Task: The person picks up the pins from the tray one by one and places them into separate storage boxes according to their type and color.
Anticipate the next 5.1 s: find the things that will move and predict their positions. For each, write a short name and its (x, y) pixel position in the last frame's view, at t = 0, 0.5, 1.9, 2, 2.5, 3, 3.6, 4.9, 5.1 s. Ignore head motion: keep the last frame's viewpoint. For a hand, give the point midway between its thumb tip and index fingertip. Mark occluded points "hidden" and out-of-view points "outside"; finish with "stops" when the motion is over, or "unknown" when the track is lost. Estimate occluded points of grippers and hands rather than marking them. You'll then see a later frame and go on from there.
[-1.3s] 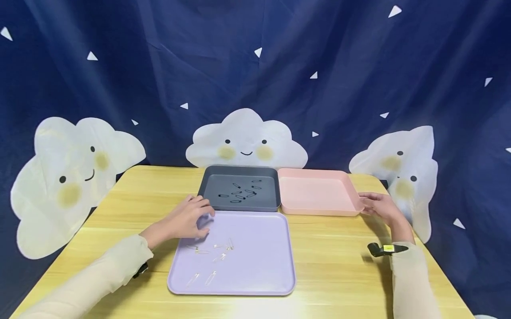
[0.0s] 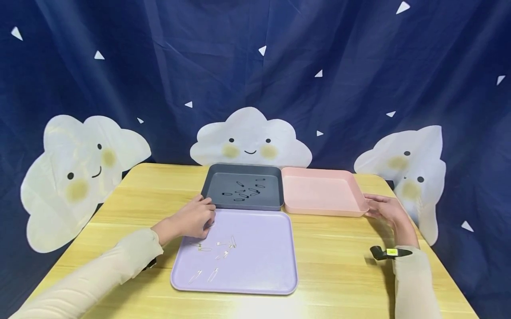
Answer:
gold safety pin: (208, 227) (208, 227) (211, 228) (211, 228) (214, 229) (214, 229) (228, 216) (284, 185) (288, 184)
left hand: (204, 229) (204, 230) (206, 231) (207, 231) (207, 232) (208, 229) (223, 215) (279, 184) (283, 184)

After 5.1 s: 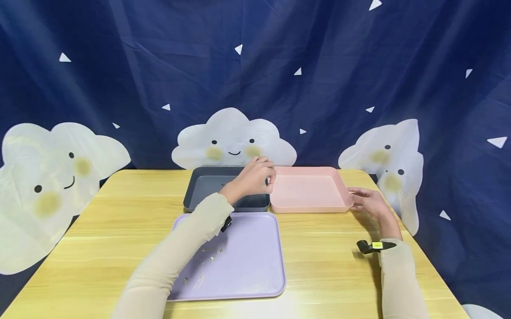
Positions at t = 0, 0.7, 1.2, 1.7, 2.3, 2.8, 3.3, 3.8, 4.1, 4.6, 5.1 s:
gold safety pin: (273, 184) (280, 185) (285, 188) (282, 193) (279, 199) stops
left hand: (268, 184) (276, 185) (279, 187) (279, 190) (282, 187) (278, 184) (263, 176) (235, 183) (219, 190) (206, 193) (201, 203)

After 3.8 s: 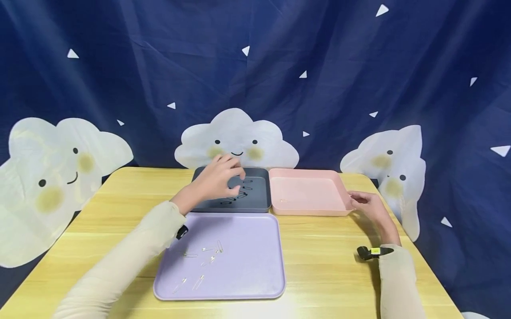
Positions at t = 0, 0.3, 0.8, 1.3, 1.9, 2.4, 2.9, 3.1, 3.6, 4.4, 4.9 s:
left hand: (238, 183) (223, 190) (209, 192) (204, 203) (219, 237) (217, 245) stops

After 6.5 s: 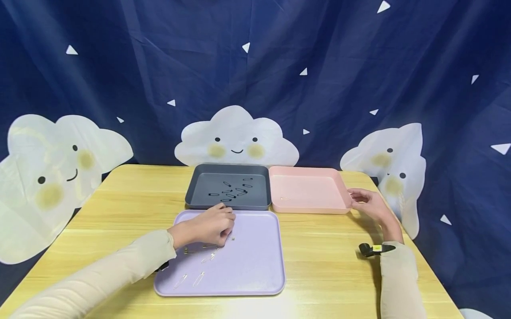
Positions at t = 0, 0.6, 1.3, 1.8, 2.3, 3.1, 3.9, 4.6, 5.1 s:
gold safety pin: (229, 238) (244, 221) (276, 193) (298, 186) (303, 191) (299, 202) (297, 204) stops
left hand: (220, 237) (235, 219) (268, 191) (290, 186) (296, 191) (297, 196) (298, 193) (252, 195) (219, 221)

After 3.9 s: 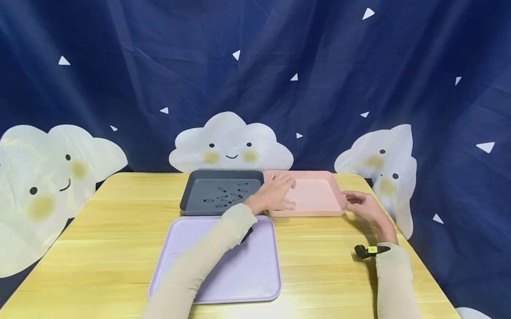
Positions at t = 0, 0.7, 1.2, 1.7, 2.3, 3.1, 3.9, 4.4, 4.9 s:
gold safety pin: (203, 253) (203, 253) (203, 253) (203, 253) (203, 253) (202, 250) (204, 250) (207, 250) (211, 243)
left hand: (293, 196) (246, 200) (213, 226) (204, 247) (197, 252) (197, 250) (197, 250) (201, 248) (205, 242)

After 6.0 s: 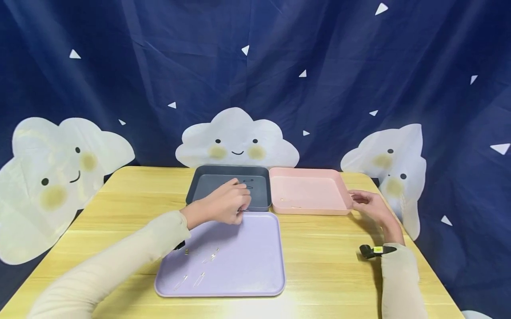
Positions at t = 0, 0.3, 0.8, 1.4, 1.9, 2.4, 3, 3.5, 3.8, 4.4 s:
gold safety pin: (246, 214) (261, 203) (282, 188) (292, 179) (296, 181) (293, 184) (291, 187) stops
left hand: (238, 211) (252, 200) (273, 187) (285, 178) (289, 179) (287, 182) (286, 185) (287, 183) (285, 182) (279, 179)

